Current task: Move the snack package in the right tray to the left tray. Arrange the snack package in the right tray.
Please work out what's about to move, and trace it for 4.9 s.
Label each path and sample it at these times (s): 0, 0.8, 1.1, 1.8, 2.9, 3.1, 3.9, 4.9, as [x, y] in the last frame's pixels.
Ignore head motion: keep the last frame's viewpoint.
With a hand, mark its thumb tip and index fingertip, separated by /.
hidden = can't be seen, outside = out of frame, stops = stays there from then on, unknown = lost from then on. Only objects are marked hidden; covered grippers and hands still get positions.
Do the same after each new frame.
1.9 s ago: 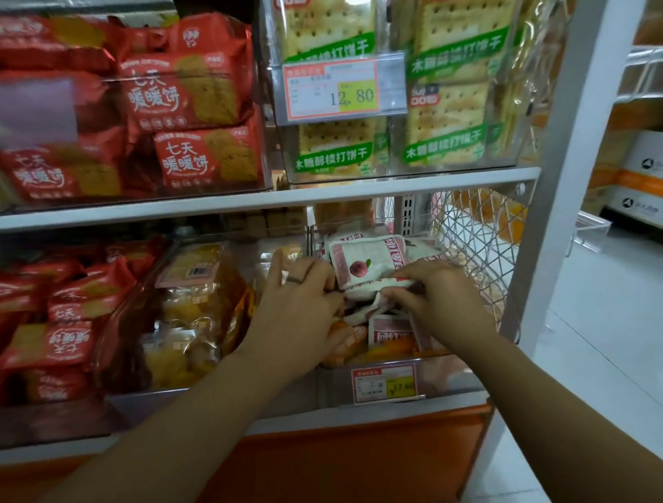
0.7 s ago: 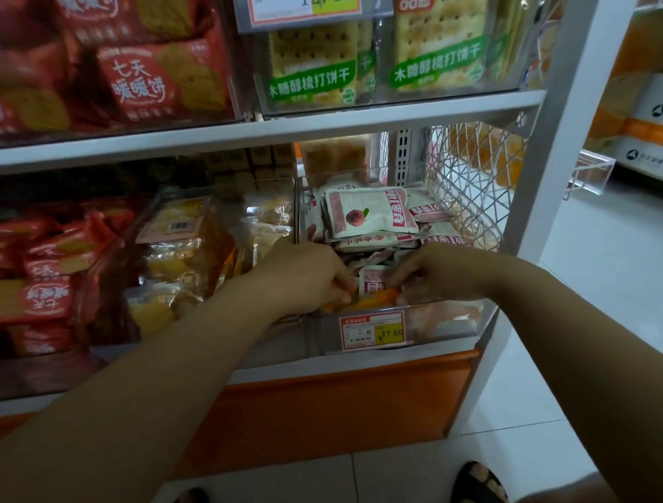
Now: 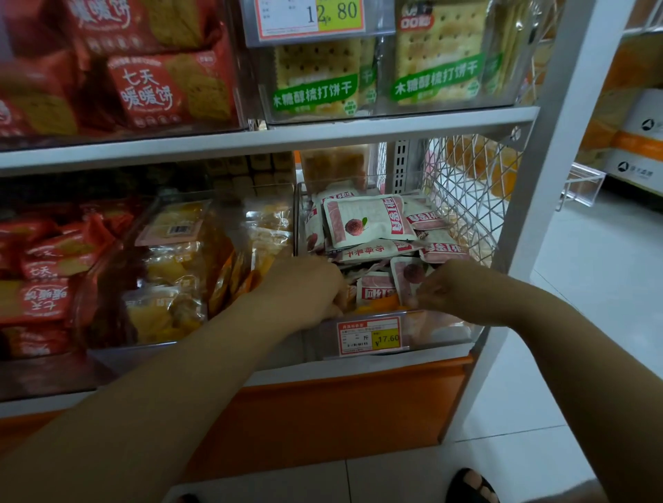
bunch of orange snack packets: [373, 304] [380, 262] [293, 224] [265, 277] hidden hidden [241, 271] [241, 271]
orange dried fruit packet: hidden hidden hidden hidden [455, 277] [455, 277] [446, 281] [442, 230]
white and pink bayberry packet: [369, 221] [369, 221] [369, 221] [369, 221] [359, 195] [353, 192] [344, 217] hidden
left hand: [346, 303]/[344, 300] [340, 251]/[334, 251] [236, 225]/[238, 229] [259, 259]/[253, 234] [409, 230]/[435, 234] [395, 224]/[421, 233] [455, 285]/[451, 265] [415, 236]/[398, 230]
right hand: [405, 300]/[417, 317] [404, 267]/[393, 267] [368, 265]/[373, 223] [388, 256]/[382, 228] [501, 280]/[486, 266] [507, 270]/[493, 259] [509, 265]/[501, 273] [451, 258]/[452, 233]

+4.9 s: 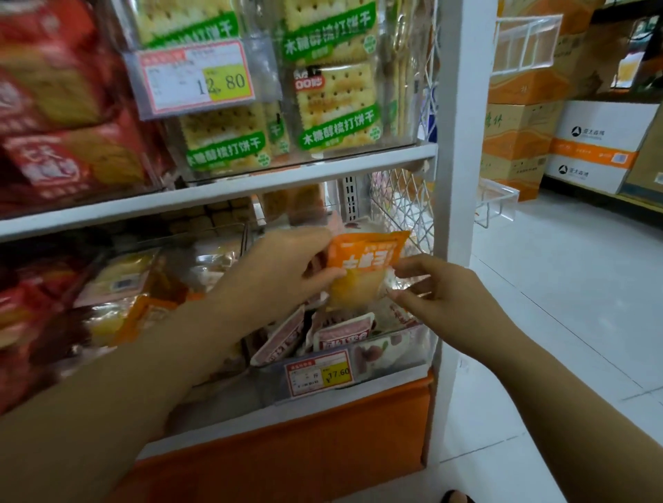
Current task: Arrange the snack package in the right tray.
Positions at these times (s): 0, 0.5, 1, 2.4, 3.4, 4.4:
orange dried fruit packet: [363, 267] [168, 253] [118, 296] hidden hidden hidden
orange dried fruit packet: hidden hidden hidden [360, 263] [337, 261] [277, 231]
left hand: [346, 271]/[327, 268] [159, 263]/[150, 256] [165, 307]/[132, 266] [362, 322]/[355, 277] [345, 331]/[339, 287] [242, 314]/[258, 278]
right hand: [386, 287]/[386, 262] [275, 297]/[277, 255] [335, 270]/[332, 249] [377, 281]/[377, 251] [368, 278]/[363, 272] [307, 226]/[315, 233]

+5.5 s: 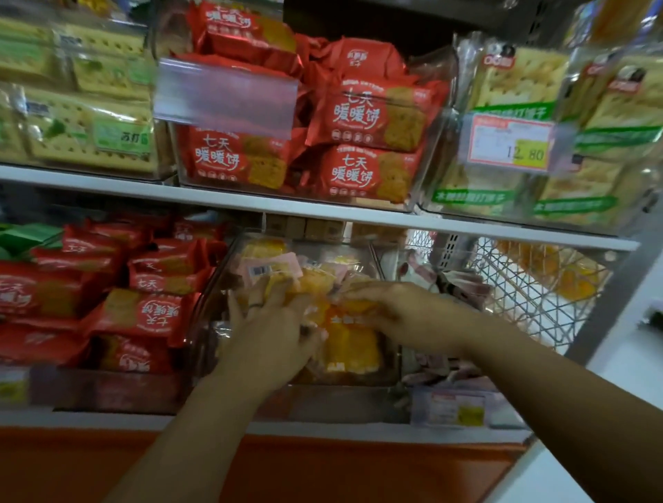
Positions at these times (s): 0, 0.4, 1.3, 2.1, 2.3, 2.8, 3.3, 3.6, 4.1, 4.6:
orange dried fruit packet: hidden hidden [457, 289] [435, 271] [402, 259] [410, 263] [331, 277] [268, 280] [274, 293] [280, 306]
orange dried fruit packet: hidden hidden hidden hidden hidden hidden [402, 260] [323, 280] [332, 285] [332, 285]
left hand: [328, 324]/[324, 288] [460, 316]/[458, 289] [501, 344]/[486, 315] [421, 272]/[431, 271] [385, 261]/[392, 263] [395, 265]/[402, 260] [319, 269]/[329, 246] [295, 299]/[296, 284] [341, 322]/[340, 308] [412, 328]/[412, 319]
right hand: [361, 313]/[329, 293] [516, 295]/[501, 276] [473, 317]/[478, 338] [486, 258]/[466, 247] [450, 263]/[447, 256] [432, 277]/[439, 282] [426, 271]/[418, 269] [346, 300]/[334, 279] [437, 360]/[420, 339] [449, 312]/[453, 283]

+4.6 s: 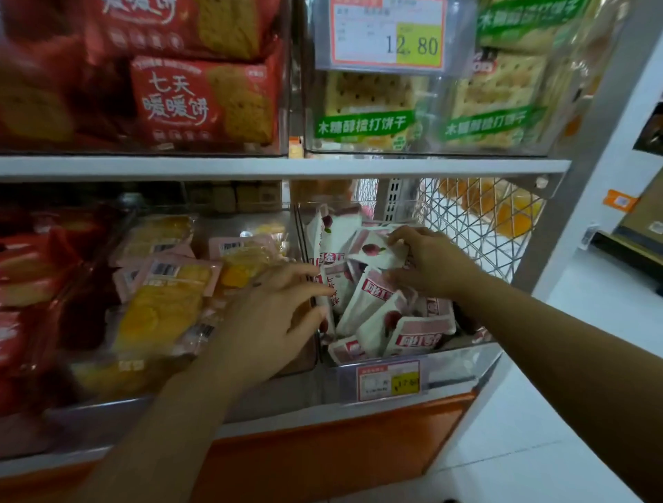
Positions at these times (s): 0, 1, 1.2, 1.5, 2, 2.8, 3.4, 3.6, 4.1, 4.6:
orange dried fruit packet: hidden hidden hidden hidden hidden hidden [362, 284] [356, 280] [400, 251] [331, 250]
white and pink bayberry packet: hidden [412, 293] [405, 287] [407, 276] [449, 258] hidden hidden hidden hidden hidden
left hand: [325, 302]/[335, 288] [397, 337]/[381, 329] [376, 348]/[367, 346] [375, 351]/[378, 341] [407, 324]/[372, 328] [383, 344]/[384, 326] [389, 339]/[393, 325] [390, 343]/[396, 323] [389, 345]/[393, 323] [315, 244]/[315, 221]
right hand: [384, 271]/[388, 238] [455, 304]/[433, 291] [417, 309]/[417, 261] [412, 301]/[419, 252] [458, 278]/[466, 242] [369, 307]/[347, 289] [369, 288]/[363, 268] [366, 286]/[363, 276] [421, 237]/[427, 238] [371, 230]/[372, 232]

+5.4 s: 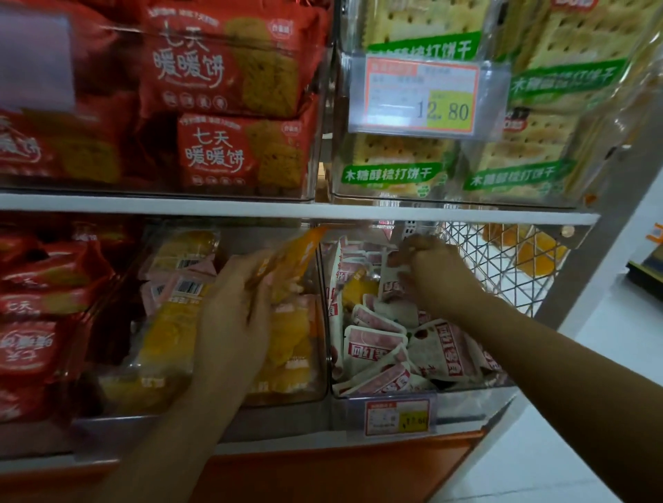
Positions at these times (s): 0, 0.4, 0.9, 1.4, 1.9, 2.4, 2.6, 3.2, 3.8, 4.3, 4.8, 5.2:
orange dried fruit packet: [292, 262] [269, 270] [262, 270] [207, 303] [191, 286] stops
orange dried fruit packet: [359, 289] [355, 291] [370, 278] [265, 285] [258, 280] stops
white and pink bayberry packet: hidden hidden hidden hidden hidden [450, 351] [448, 353] [492, 299] [476, 308] [454, 303] [446, 320] hidden
white and pink bayberry packet: hidden hidden hidden hidden hidden hidden hidden [395, 377] [395, 377] [412, 375] [403, 380] [402, 322]
left hand: [272, 272]/[281, 248] [238, 282]/[254, 254] [233, 285]/[250, 253] [193, 298]/[210, 272] [400, 361]/[402, 322] [400, 377]/[412, 353] [404, 382]/[424, 370] [387, 368]/[413, 342] unknown
right hand: [397, 271]/[386, 257] [364, 280]/[360, 268] [373, 267]/[379, 262] [295, 291]/[281, 280] [413, 380]/[406, 351] [467, 350]/[455, 315] [463, 351]/[450, 320] [537, 313]/[537, 291] [506, 319]/[506, 301] [486, 313]/[485, 293] [452, 339]/[448, 316] [472, 324]/[467, 293]

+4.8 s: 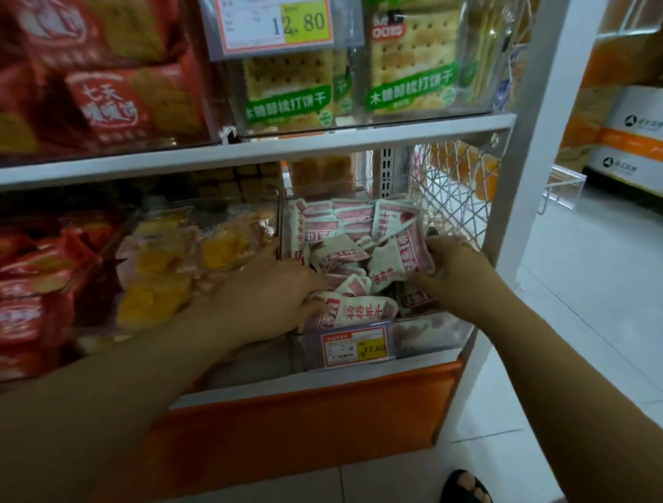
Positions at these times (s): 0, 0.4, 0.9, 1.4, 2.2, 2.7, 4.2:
white and pink bayberry packet: [350, 310] [319, 246] [274, 236] [305, 241] [296, 258] [330, 287] [313, 268]
white and pink bayberry packet: hidden hidden [362, 287] [366, 201] [321, 257] [339, 304] [327, 287]
left hand: [336, 300]/[326, 300] [284, 217]/[290, 220] [246, 204]/[258, 201] [271, 207]/[286, 212] [328, 265]/[321, 219] [337, 311]/[351, 281] [316, 316]/[331, 310]
right hand: [404, 271]/[404, 252] [406, 247]/[402, 220] [384, 264]/[385, 277] [395, 228]/[392, 230] [333, 303]/[337, 300] [341, 308]/[332, 272] [384, 217]/[382, 211]

